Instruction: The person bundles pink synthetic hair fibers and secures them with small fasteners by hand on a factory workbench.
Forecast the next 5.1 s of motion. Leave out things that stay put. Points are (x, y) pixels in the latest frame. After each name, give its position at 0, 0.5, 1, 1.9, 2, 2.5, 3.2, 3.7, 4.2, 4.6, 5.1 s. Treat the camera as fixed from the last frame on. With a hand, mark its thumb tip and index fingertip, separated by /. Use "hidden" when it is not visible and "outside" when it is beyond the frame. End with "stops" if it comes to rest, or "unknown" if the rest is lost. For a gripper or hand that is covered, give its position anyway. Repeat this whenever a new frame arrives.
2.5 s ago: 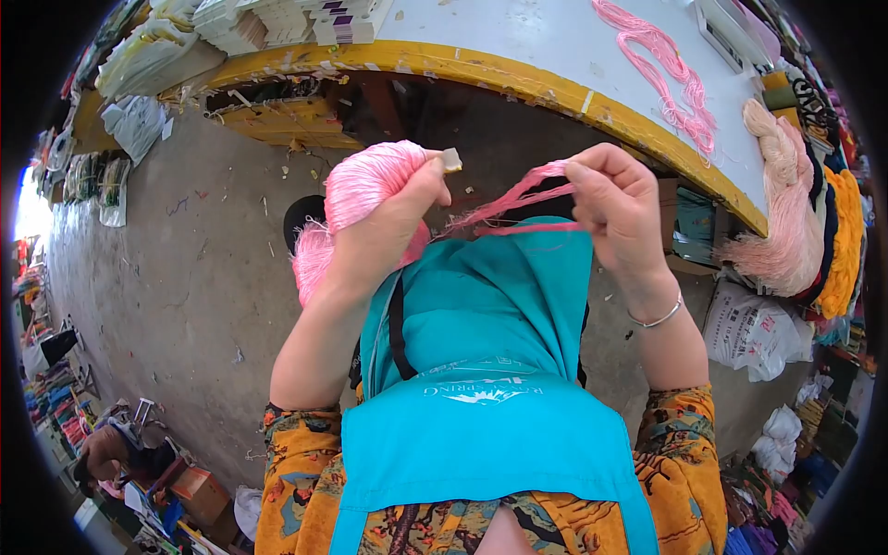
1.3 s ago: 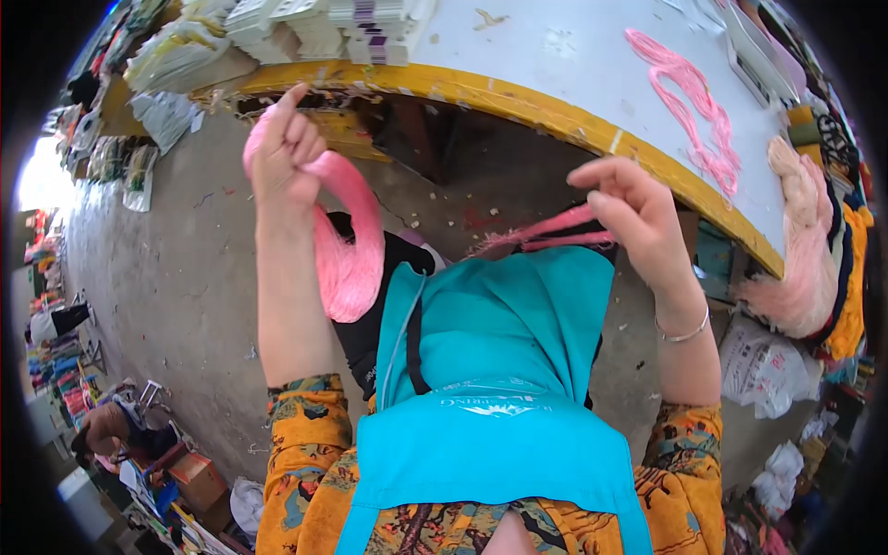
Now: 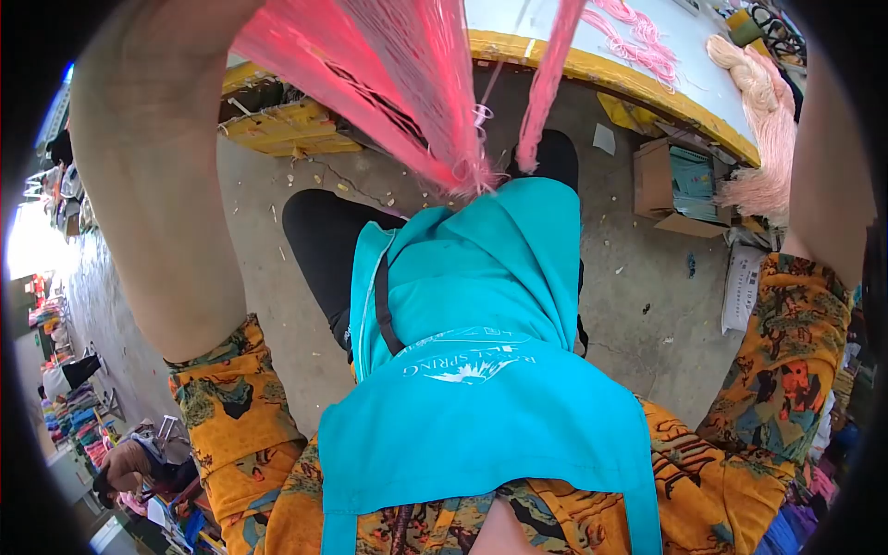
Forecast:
large pink fiber bundle: hidden hidden (352, 58) (295, 51) (292, 61) (198, 179) (125, 249) (280, 146) (302, 138) (311, 124) (324, 120)
thin pink fiber strand: (635, 35) (635, 35) (635, 35) (635, 35) (604, 13) outside (325, 9) (410, 103) (419, 121) (423, 108) (431, 126)
small yellow tape fastener: hidden hidden hidden outside hidden hidden hidden (424, 106) (427, 118) (428, 112) hidden

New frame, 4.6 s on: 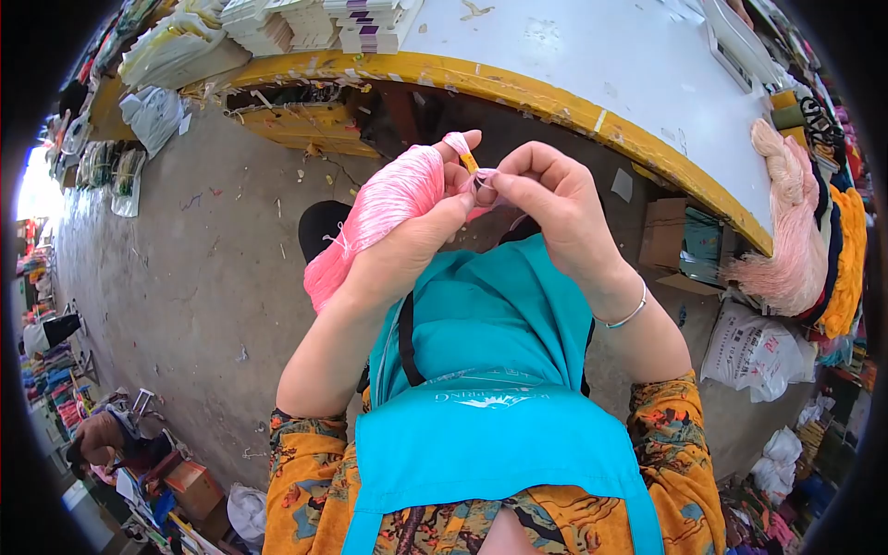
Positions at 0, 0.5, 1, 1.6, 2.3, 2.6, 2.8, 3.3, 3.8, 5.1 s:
large pink fiber bundle: (382, 208) (395, 204) (419, 247) (409, 236) (387, 228) (394, 233) (394, 232) (390, 223) (389, 233) (398, 237)
thin pink fiber strand: (483, 187) (487, 206) (514, 199) (514, 170) (521, 197) (533, 202) (524, 205) (510, 207) (534, 198) (526, 202)
small yellow tape fastener: (469, 162) hidden hidden (481, 172) (518, 227) (529, 221) (516, 223) (500, 219) (507, 202) (501, 205)
left hand: (474, 189)/(472, 139) (467, 202)/(483, 205) (503, 217)/(500, 252) (499, 213)/(496, 242) (480, 191)/(503, 179) (490, 216)/(504, 241) (488, 209)/(500, 228) (467, 203)/(478, 223) (487, 209)/(487, 207) (497, 209)/(503, 211)
right hand: (502, 177)/(498, 183) (501, 174)/(505, 195) (513, 163)/(536, 182) (510, 196)/(522, 179) (536, 207)/(525, 209) (553, 208)/(540, 209) (537, 213)/(522, 203) (522, 217)/(513, 209) (526, 203)/(523, 209) (519, 210)/(518, 215)

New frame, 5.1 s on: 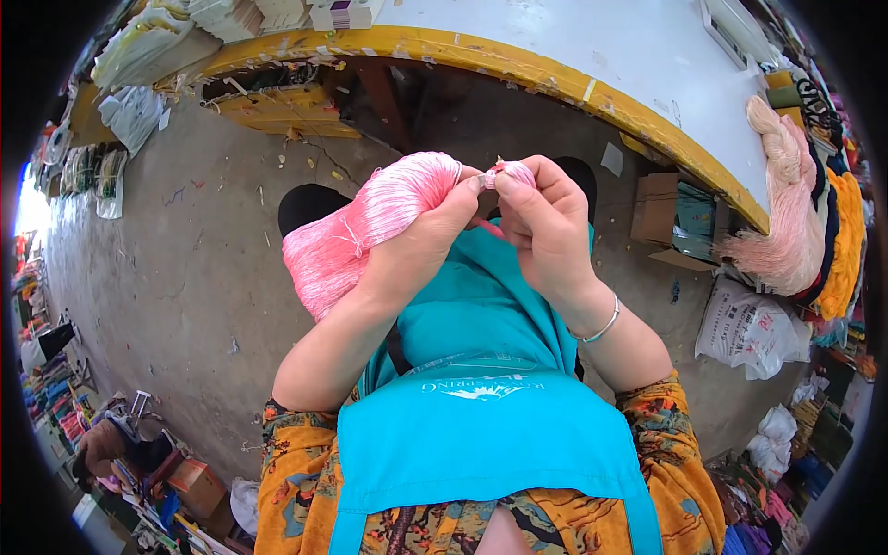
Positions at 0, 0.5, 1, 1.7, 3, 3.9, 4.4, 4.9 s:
large pink fiber bundle: (372, 215) (356, 199) (369, 211) (375, 222) (355, 221) (338, 195) (279, 229) (270, 178)
thin pink fiber strand: (513, 173) (503, 196) (504, 187) (508, 196) (501, 211) (474, 208) (451, 144) (416, 85)
small yellow tape fastener: (487, 180) (472, 147) (488, 171) (485, 188) (477, 205) (463, 149) (469, 66) outside
left hand: (481, 180)/(487, 182) (459, 153)/(469, 154) (483, 177)/(481, 177) (492, 198)/(489, 184) (470, 190)/(474, 200) (448, 145)/(455, 130) (368, 141)/(410, 142) (331, 100)/(390, 71)
right hand: (505, 180)/(504, 186) (526, 191)/(522, 201) (514, 191)/(508, 190) (516, 196)/(511, 195) (514, 227)/(504, 218) (471, 166)/(468, 157) (479, 64)/(466, 68) outside/(359, 5)

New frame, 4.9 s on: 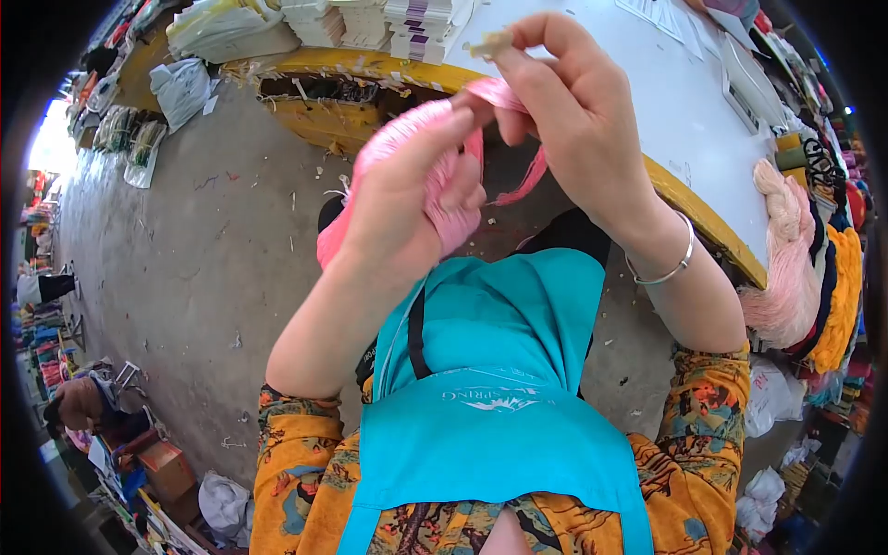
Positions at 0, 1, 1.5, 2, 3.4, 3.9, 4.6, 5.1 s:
large pink fiber bundle: (388, 155) hidden hidden (235, 223) (326, 265) stops
small yellow tape fastener: (488, 46) hidden hidden hidden (468, 119) (459, 113) (452, 106) (452, 105)

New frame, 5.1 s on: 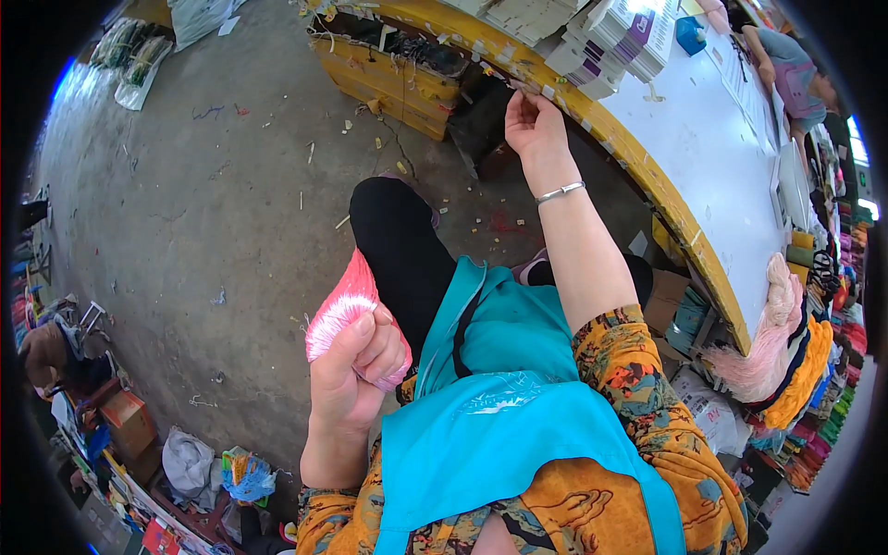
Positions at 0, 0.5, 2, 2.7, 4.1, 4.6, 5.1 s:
large pink fiber bundle: (347, 305) (346, 304) (297, 233) (302, 230) (311, 245) (319, 273) (324, 281)
small yellow tape fastener: (516, 85) (519, 117) hidden hidden (488, 74) (480, 70) (506, 88)
left hand: (363, 317)/(383, 322) (362, 316)/(383, 320) (322, 264)/(343, 268) (323, 252)/(342, 255) (332, 276)/(354, 283) (343, 308)/(366, 314) (347, 312)/(369, 319)
right hand: (530, 92)/(528, 90) (517, 123)/(519, 110) (391, 29)/(394, 36) (429, 50)/(429, 49) (485, 82)/(481, 82) (477, 73)/(476, 74) (506, 89)/(507, 91)

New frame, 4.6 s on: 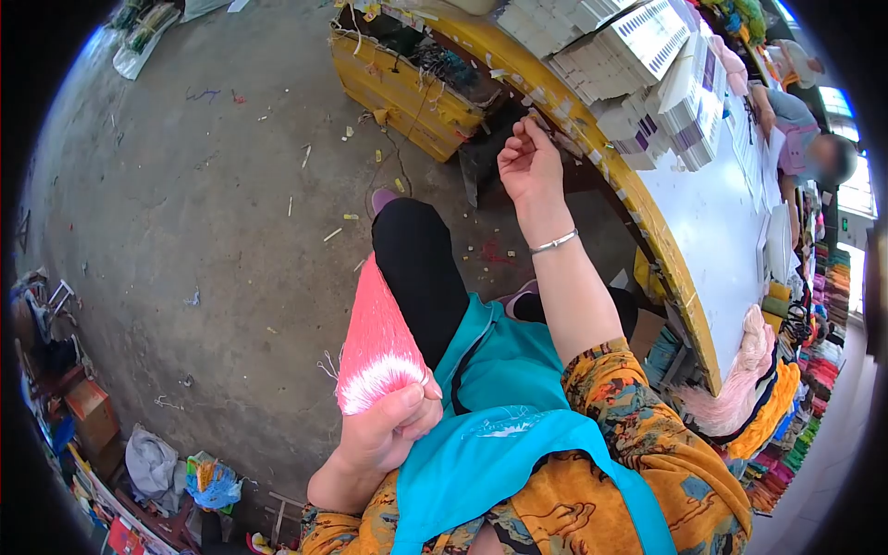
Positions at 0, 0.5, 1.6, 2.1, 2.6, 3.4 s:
large pink fiber bundle: (377, 347) (385, 358) (398, 350) (407, 357) (407, 357) (395, 344)
small yellow tape fastener: (530, 118) (549, 141) (563, 170) (574, 161) (574, 164) (491, 114)
left hand: (411, 390)/(431, 393) (416, 395)/(435, 398) (429, 386)/(447, 389) (438, 394)/(453, 398) (437, 393)/(453, 397) (426, 385)/(445, 387)
right hand: (527, 121)/(525, 121) (550, 142)/(549, 144) (564, 172)/(564, 172) (575, 162)/(572, 163) (575, 163)/(573, 166) (492, 120)/(492, 114)

